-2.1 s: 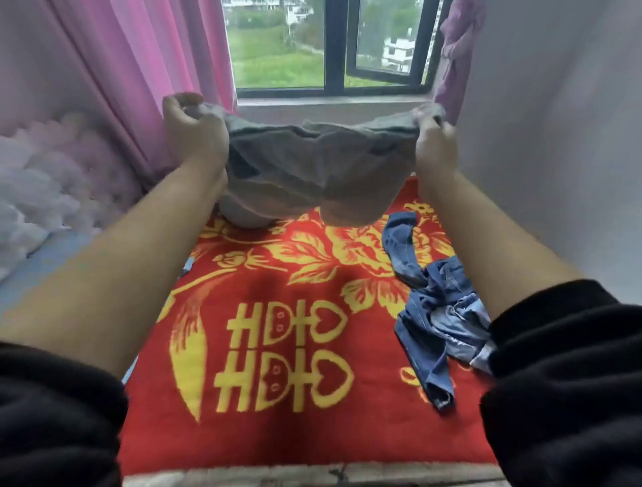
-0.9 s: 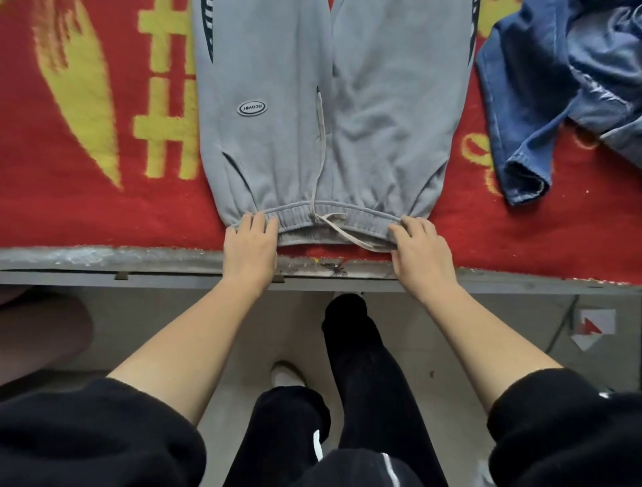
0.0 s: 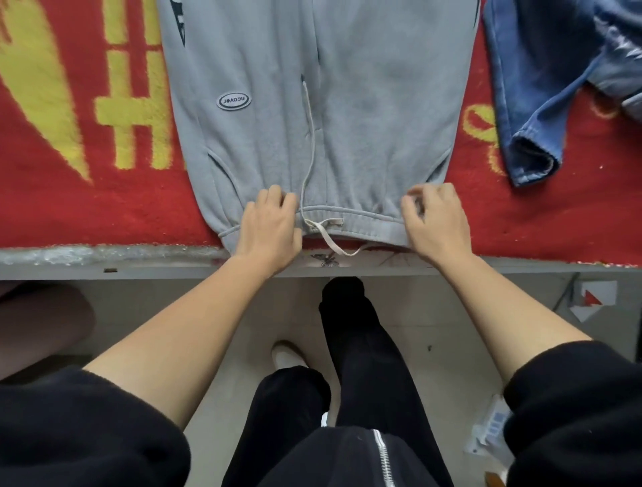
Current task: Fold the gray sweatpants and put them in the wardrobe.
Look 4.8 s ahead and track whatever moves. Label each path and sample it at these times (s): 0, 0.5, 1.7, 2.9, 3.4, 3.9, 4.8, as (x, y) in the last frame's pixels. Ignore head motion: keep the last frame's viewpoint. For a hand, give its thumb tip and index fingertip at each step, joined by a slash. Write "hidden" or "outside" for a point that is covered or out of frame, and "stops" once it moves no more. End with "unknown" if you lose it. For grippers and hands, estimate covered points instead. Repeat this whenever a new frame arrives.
gray sweatpants: (321, 110) (323, 85) (236, 61) (243, 81) (232, 55) (238, 54) (226, 8)
left hand: (288, 229)/(286, 213) (319, 206)/(329, 179) (146, 124)/(153, 127) (186, 110)/(177, 128) (202, 94)/(174, 82) (186, 53)/(192, 68) outside
right hand: (406, 200)/(409, 195) (433, 118)/(446, 113) (169, 137)/(189, 109) (290, 149)/(303, 176) (274, 55)/(292, 46) outside outside

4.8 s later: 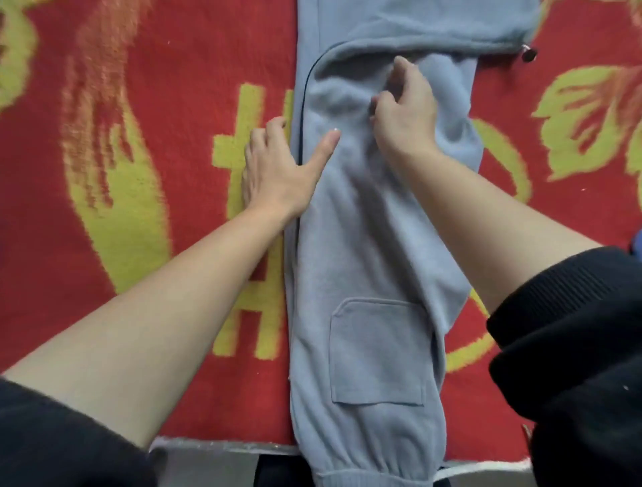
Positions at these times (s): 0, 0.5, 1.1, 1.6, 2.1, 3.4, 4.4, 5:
gray sweatpants: (371, 201) (384, 147) (383, 109) (376, 145) (374, 213) outside (409, 448) (391, 381)
left hand: (333, 137)/(283, 118) (320, 90)/(272, 44) (316, 83)/(273, 45) (315, 81)/(274, 41) (302, 148)/(282, 125) outside outside/(351, 481) outside/(347, 427)
right hand: (380, 101)/(392, 67) outside outside (356, 34)/outside (409, 202)/(458, 166) outside outside/(451, 486) (410, 469)/(406, 445)

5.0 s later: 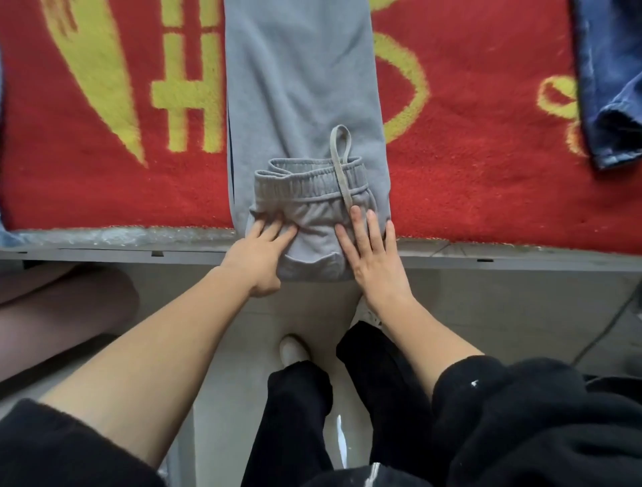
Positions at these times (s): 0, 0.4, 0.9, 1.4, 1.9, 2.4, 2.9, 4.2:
gray sweatpants: (306, 136) (306, 160) (300, 178) (280, 174) (250, 59) (295, 18) (296, 26) (295, 73)
left hand: (274, 275)/(291, 219) (272, 267)/(268, 231) (273, 289)/(261, 276) (252, 279)/(250, 270) (197, 155)/(203, 174) (293, 140)/(277, 76) (295, 143)/(280, 73) (240, 36)/(228, 32)
right hand: (356, 260)/(341, 222) (378, 273)/(353, 236) (369, 264)/(371, 298) (316, 310)/(378, 250) (328, 167)/(347, 158) (324, 125)/(336, 52) (331, 144)/(328, 63) (341, 11)/(352, 15)

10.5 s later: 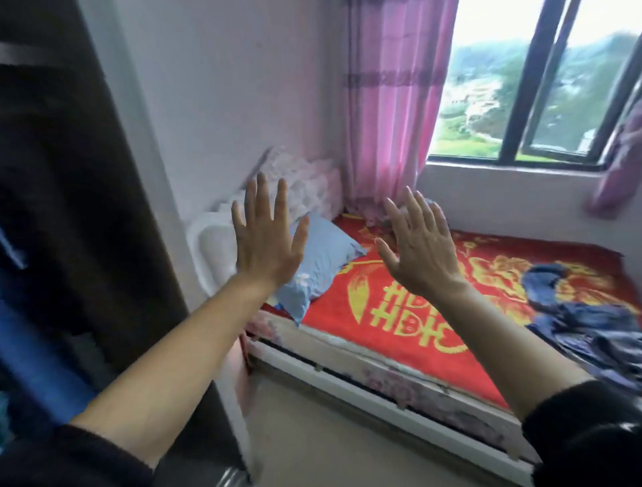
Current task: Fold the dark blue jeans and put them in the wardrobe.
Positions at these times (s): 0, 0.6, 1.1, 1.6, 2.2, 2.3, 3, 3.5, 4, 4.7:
dark blue jeans: (557, 306) (557, 306) (557, 306) (557, 306) (557, 306) (557, 306) (501, 313) (498, 321) (500, 326) (504, 323)
left hand: (304, 219)/(280, 186) (498, 258)/(484, 234) (555, 253)/(551, 231) (574, 299)/(570, 277) (549, 341)/(560, 330) (542, 338)/(547, 335) (429, 315)/(421, 311) (480, 312)/(473, 304) (484, 316)/(482, 318) (512, 340)/(526, 331)
right hand: (381, 242)/(393, 203) (603, 289)/(632, 264) outside outside (596, 360)/(607, 348) (587, 353)/(596, 345) (520, 327)/(520, 312) (498, 343)/(497, 347) (528, 340)/(532, 340) (514, 368)/(507, 365)

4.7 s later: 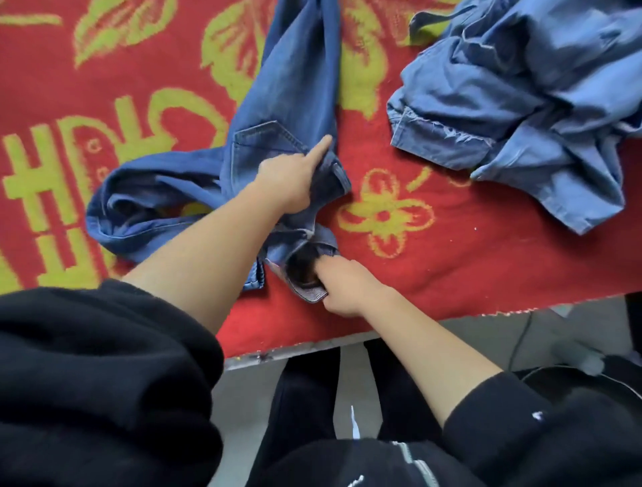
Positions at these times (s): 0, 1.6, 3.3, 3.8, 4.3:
dark blue jeans: (271, 171) (258, 129) hidden hidden hidden

